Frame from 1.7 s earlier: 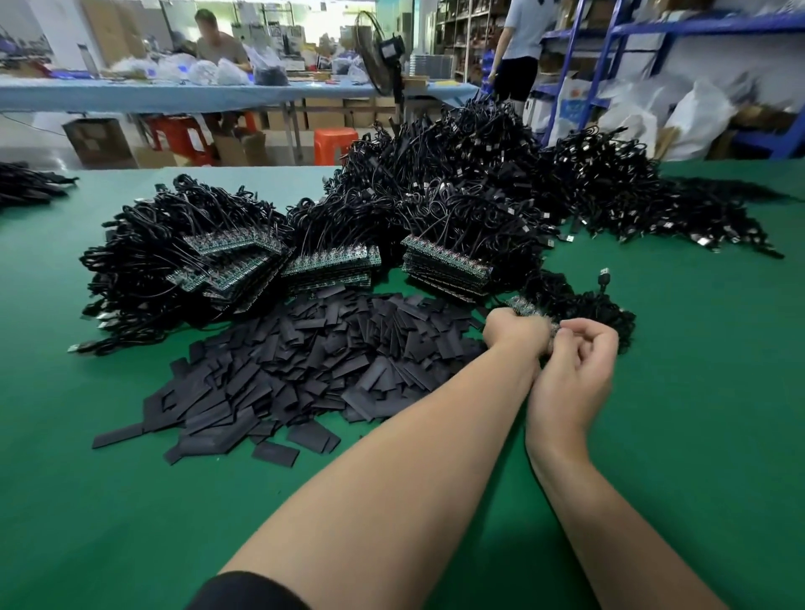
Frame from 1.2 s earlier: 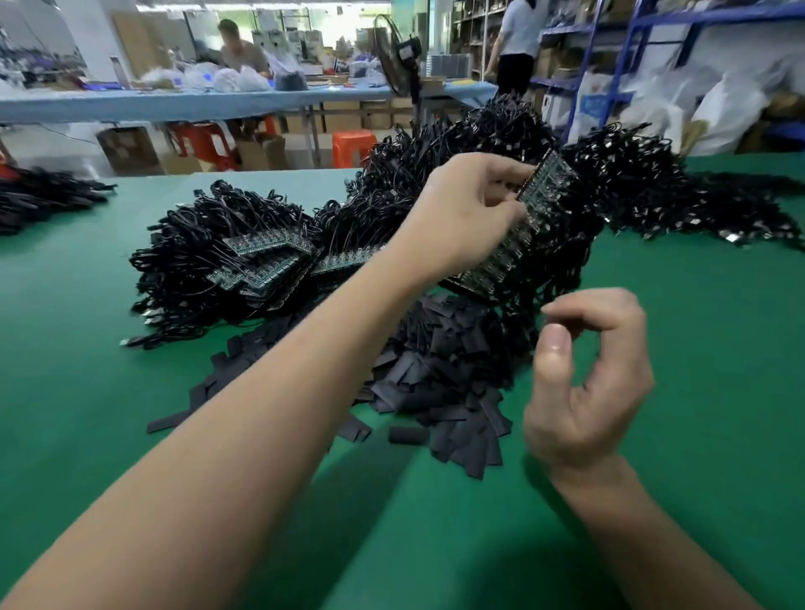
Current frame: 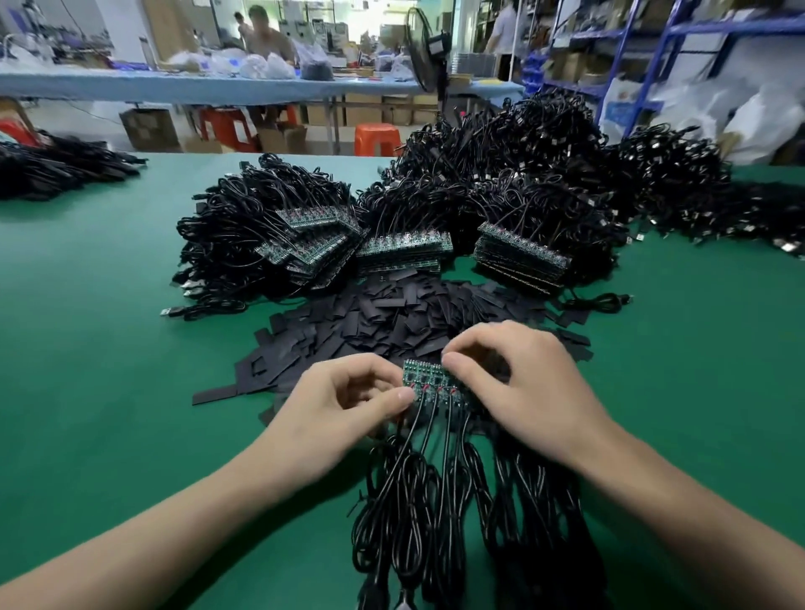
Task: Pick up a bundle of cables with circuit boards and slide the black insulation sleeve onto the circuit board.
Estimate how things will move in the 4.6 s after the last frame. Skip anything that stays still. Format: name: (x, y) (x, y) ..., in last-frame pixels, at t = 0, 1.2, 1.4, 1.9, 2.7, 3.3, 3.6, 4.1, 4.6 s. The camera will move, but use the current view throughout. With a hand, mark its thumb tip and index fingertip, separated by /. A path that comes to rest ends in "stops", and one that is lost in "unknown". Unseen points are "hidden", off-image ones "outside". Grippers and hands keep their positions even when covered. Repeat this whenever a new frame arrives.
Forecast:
circuit board strip with bundle of black cables: (463, 484) (443, 500) (455, 498) (448, 531) stops
coiled black USB cable with small circuit board: hidden (381, 489) (374, 484) (371, 465) (513, 434) (513, 471) (515, 488) (504, 498) (503, 507)
flat black insulation sleeve: hidden hidden hidden hidden hidden (402, 400) (431, 434) (409, 441) (419, 449)
left hand: (416, 394)/(413, 398) (401, 408)/(415, 408) (394, 391)/(400, 393) (351, 333)/(361, 339) (354, 393)/(331, 377) (392, 408)/(387, 405) (418, 441)/(433, 425) (410, 447)/(416, 430) (411, 454)/(422, 425)
right hand: (445, 358)/(446, 361) (412, 394)/(412, 403) (407, 400)/(407, 401) (399, 383)/(401, 405) (475, 345)/(473, 370) (462, 407)/(465, 423) (446, 428)/(449, 444) (463, 421)/(446, 447) (454, 441)/(452, 472)

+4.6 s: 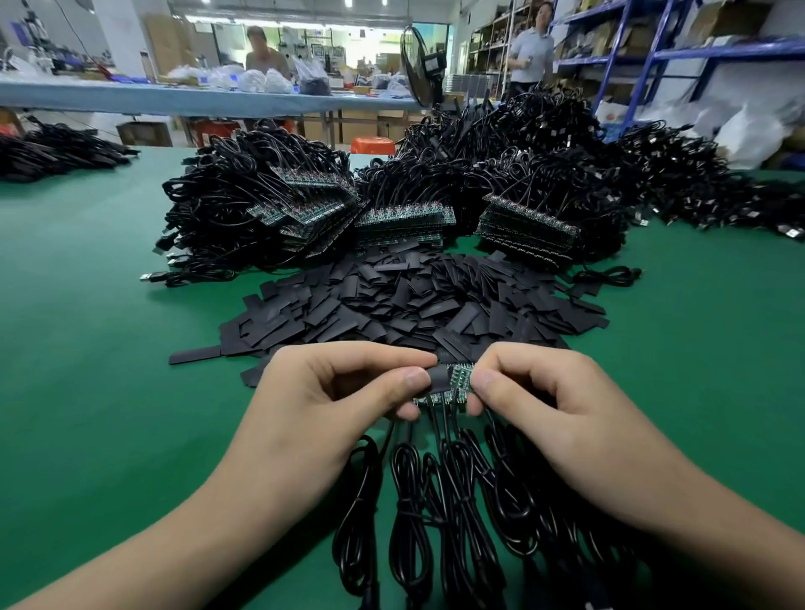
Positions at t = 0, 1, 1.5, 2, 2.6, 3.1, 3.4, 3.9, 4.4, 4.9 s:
coiled black USB cable with small circuit board: (535, 447) (522, 426) (526, 418) (535, 406) (535, 415) (543, 409) (542, 405) (539, 407) (565, 388) (780, 389)
flat black insulation sleeve: (434, 377) (420, 400) (427, 407) (408, 378) (423, 400) (418, 385) (419, 368) (431, 350) (461, 349) (702, 338)
left hand: (425, 380)/(437, 353) (434, 410)/(442, 377) (443, 420)/(456, 385) (427, 396)/(433, 362) (439, 408)/(451, 375) (437, 397)/(445, 364) (446, 391)/(435, 339) (450, 390)/(418, 314) (445, 376)/(416, 300) (421, 380)/(397, 359)
right hand: (474, 373)/(470, 415) (460, 396)/(465, 439) (454, 396)/(456, 436) (465, 395)/(469, 388) (456, 409)/(457, 403) (459, 393)/(461, 385) (457, 389)/(463, 387) (460, 388)/(468, 393) (478, 350)/(490, 368) (725, 374)/(758, 372)

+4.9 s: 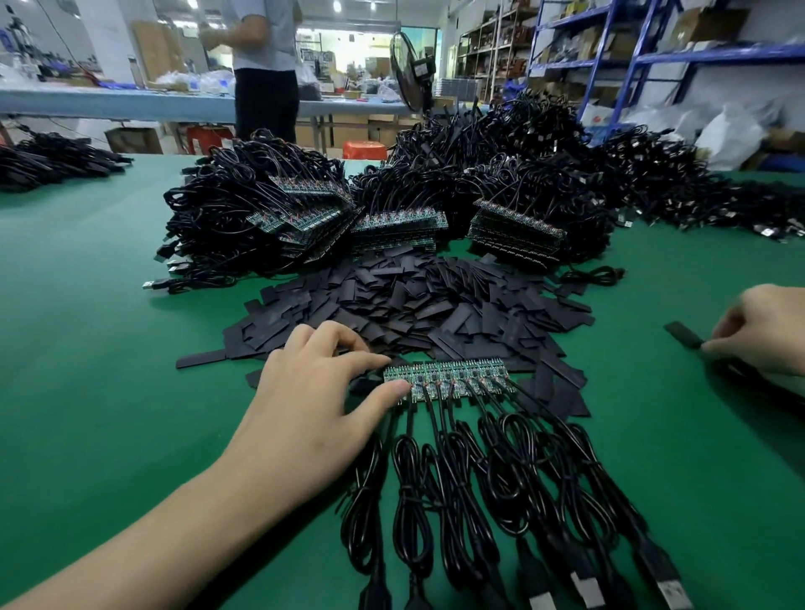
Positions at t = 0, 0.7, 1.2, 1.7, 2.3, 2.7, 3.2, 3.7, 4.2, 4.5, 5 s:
circuit board strip with bundle of black cables: (484, 472) (482, 469) (485, 480) (500, 488) (472, 496) stops
coiled black USB cable with small circuit board: (755, 380) (700, 364) stops
coiled black USB cable with small circuit board: (365, 484) (354, 485) (358, 498) (352, 480) (493, 367) (545, 430) (512, 448) (525, 457) (528, 460) (529, 467) (524, 469)
coiled black USB cable with small circuit board: (411, 484) (412, 497) (414, 508) (414, 506) (407, 516) stops
flat black insulation sleeve: (683, 333) (653, 334) stops
flat black insulation sleeve: hidden hidden hidden hidden (373, 391) (372, 382) (401, 384) (394, 364) (395, 375) (396, 387) (395, 378)
left hand: (419, 377)/(395, 358) (412, 369)/(415, 356) (411, 373)/(419, 375) (388, 348)/(400, 346) (389, 388)/(392, 373) (376, 366)/(374, 370) (430, 405)/(430, 365) (405, 374)/(407, 351) (408, 389)/(413, 359) (410, 399)/(415, 366) (415, 384)/(419, 357)
right hand: (704, 367)/(734, 365) (421, 352)/(426, 359) (422, 361)/(424, 372) (426, 351)/(425, 362) (579, 194)/(539, 230) (445, 338)/(446, 378) (422, 362)/(428, 386) (446, 358)/(452, 402) (442, 367)/(454, 408) (439, 376)/(452, 418) (437, 366)/(442, 366)

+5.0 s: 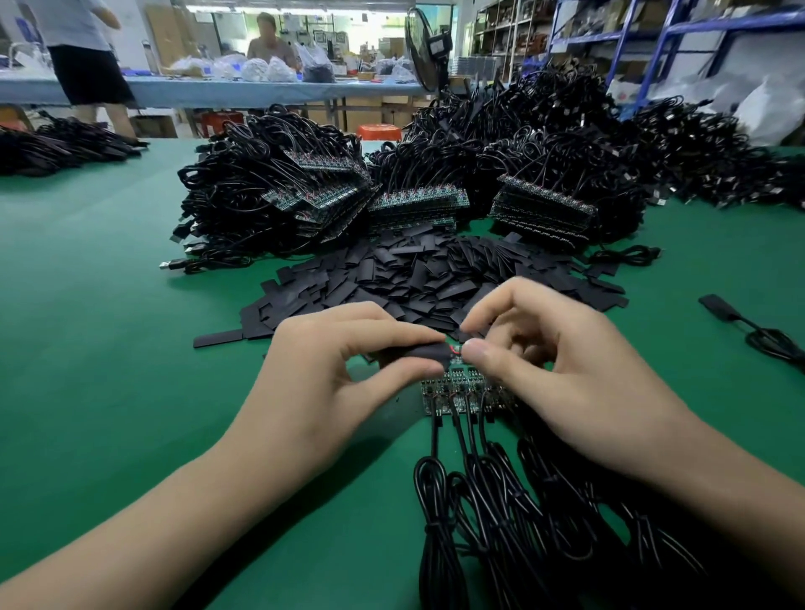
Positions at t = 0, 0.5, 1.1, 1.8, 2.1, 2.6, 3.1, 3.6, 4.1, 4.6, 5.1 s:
circuit board strip with bundle of black cables: (511, 484) (511, 484) (511, 484) (511, 484) (511, 484) (511, 484) (531, 476) (532, 487) (538, 497) stops
coiled black USB cable with small circuit board: (572, 453) (565, 461) (562, 459) (563, 462) (565, 465) (719, 321) (746, 348) stops
coiled black USB cable with small circuit board: (434, 503) (434, 503) (434, 503) (434, 503) (434, 503) (434, 503) (430, 500) (428, 509) (415, 480) (542, 363) (639, 426)
flat black insulation sleeve: (423, 353) (423, 358) (423, 352) (420, 315) (419, 313) (661, 278) (673, 303) stops
left hand: (441, 362)/(445, 334) (448, 368)/(449, 342) (444, 363)/(449, 337) (440, 350)/(411, 275) (434, 342)/(411, 279) (472, 401)/(444, 368) (459, 393)/(451, 348) (447, 362)/(450, 358) (419, 318)/(422, 323) (410, 359)/(432, 330) (413, 351)/(414, 353)
right hand: (464, 344)/(470, 344) (462, 357)/(464, 361) (459, 358)/(458, 357) (453, 357)/(442, 354) (451, 355)/(441, 350) (687, 288)/(684, 294) (462, 332)/(465, 350) (450, 352)/(451, 363) (446, 356)/(435, 343) (568, 210)/(546, 246) (487, 306)/(499, 350)

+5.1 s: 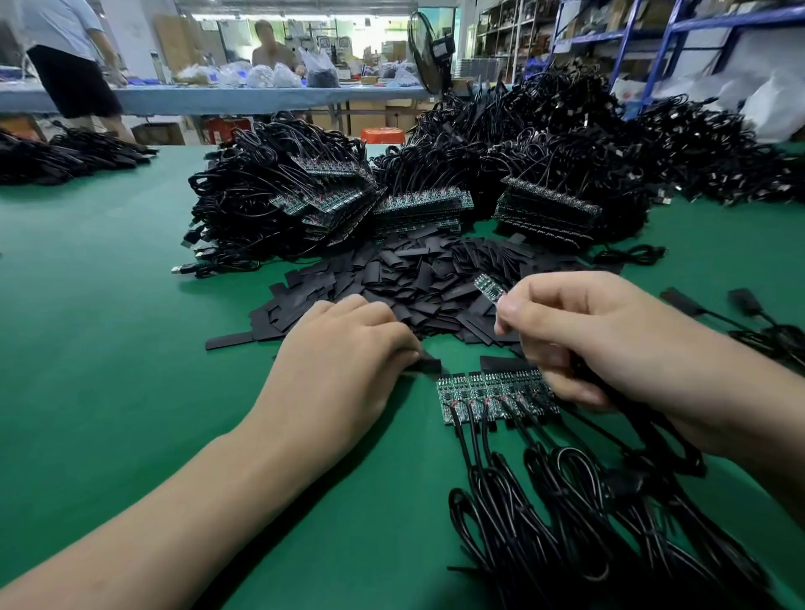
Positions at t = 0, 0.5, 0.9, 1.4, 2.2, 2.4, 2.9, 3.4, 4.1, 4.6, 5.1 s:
coiled black USB cable with small circuit board: (642, 421) (619, 455) (695, 368) (660, 456) (623, 471) (615, 476) (616, 480) (610, 480) (598, 483) (598, 487) (657, 323)
flat black insulation sleeve: (425, 365) (448, 361) (424, 337) (434, 358) (438, 363) (427, 349) (431, 351) (432, 352) (426, 317) (422, 318) (586, 269)
left hand: (419, 351)/(420, 353) (472, 378)/(465, 342) (437, 354)/(437, 325) (450, 373)/(453, 343) (453, 374)/(456, 346) (444, 361)/(446, 336) (446, 361)/(448, 339) (448, 363)/(450, 335) (452, 348)/(429, 273) (448, 344)/(427, 281) (477, 399)/(447, 375)
right hand: (492, 306)/(504, 349) (468, 350)/(476, 378) (566, 237)/(564, 294) (482, 354)/(500, 399) (473, 362)/(470, 359) (474, 360)/(477, 362) (465, 367)/(466, 353) (466, 367)/(462, 366) (462, 361)/(447, 349) (462, 358)/(444, 351) (615, 277)/(606, 289)

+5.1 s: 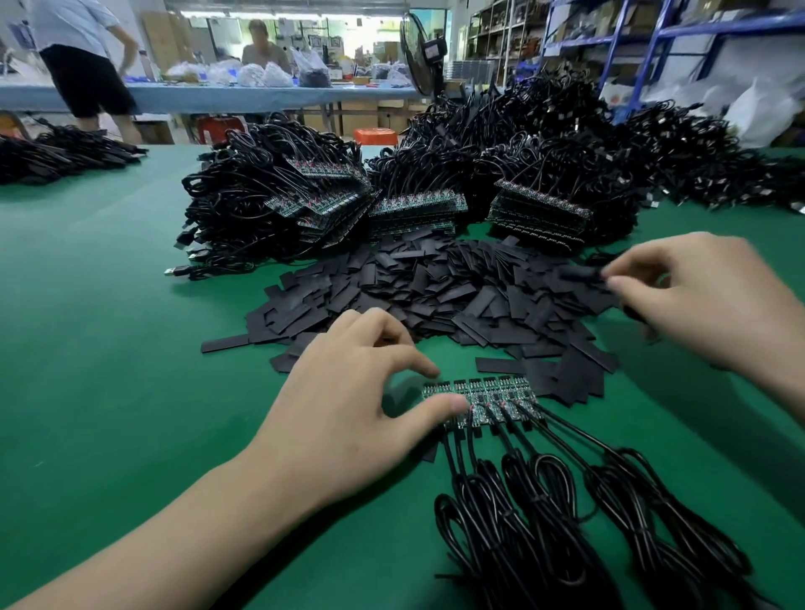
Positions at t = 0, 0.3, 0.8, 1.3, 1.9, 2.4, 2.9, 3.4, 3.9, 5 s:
coiled black USB cable with small circuit board: (648, 325) (724, 334) (736, 345) stops
coiled black USB cable with small circuit board: (457, 518) (460, 518) (460, 515) (451, 528) (439, 512) (605, 374) (601, 456) (602, 461) (604, 465) (639, 469)
flat black insulation sleeve: (579, 272) (672, 285) (655, 305) stops
flat black insulation sleeve: (426, 449) (426, 449) (426, 449) (426, 449) (426, 449) (431, 430) (435, 415) (445, 382) (438, 390) (433, 379)
left hand: (475, 400)/(444, 376) (461, 391)/(446, 372) (461, 383)/(447, 379) (451, 380)/(458, 381) (454, 355)/(426, 357) (481, 420)/(445, 386) (452, 422)/(440, 379) (448, 382)/(442, 357) (458, 382)/(449, 361) (444, 391)/(444, 363)
right hand: (607, 280)/(598, 292) (671, 280)/(689, 280) (453, 369)/(456, 374) (463, 375)/(455, 381) (436, 388)/(427, 377) (629, 201)/(599, 227) (468, 357)/(479, 379) (458, 370)/(476, 396) (455, 368)/(460, 391) (472, 376)/(498, 413)

